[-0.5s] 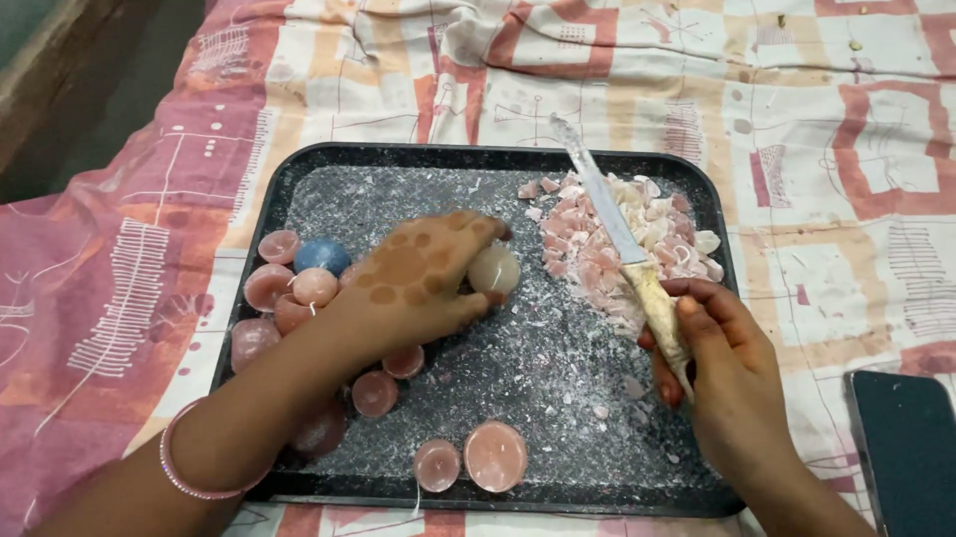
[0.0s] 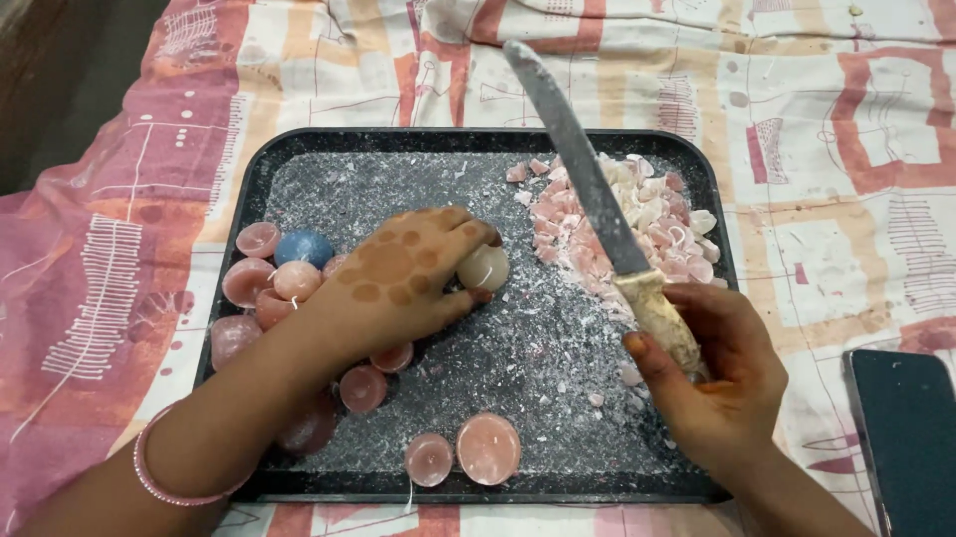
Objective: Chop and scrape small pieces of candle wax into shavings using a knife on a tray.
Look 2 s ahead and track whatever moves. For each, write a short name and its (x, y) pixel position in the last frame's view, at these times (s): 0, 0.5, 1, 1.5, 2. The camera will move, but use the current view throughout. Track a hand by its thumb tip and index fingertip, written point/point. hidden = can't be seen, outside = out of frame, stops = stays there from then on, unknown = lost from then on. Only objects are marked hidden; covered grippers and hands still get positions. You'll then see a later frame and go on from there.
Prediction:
knife with cream handle: (621, 248) (548, 295) (670, 268) (595, 276) (677, 234)
round cream candle: (482, 267) (501, 279) (504, 275) (506, 281) (501, 284)
left hand: (479, 296)/(491, 241) (494, 307)/(477, 265) (488, 302)/(486, 254) (486, 297)/(487, 274) (495, 274)/(488, 260)
right hand: (643, 337)/(660, 291) (580, 359)/(601, 315) (662, 330)/(654, 313) (620, 339)/(616, 305) (698, 302)/(666, 286)

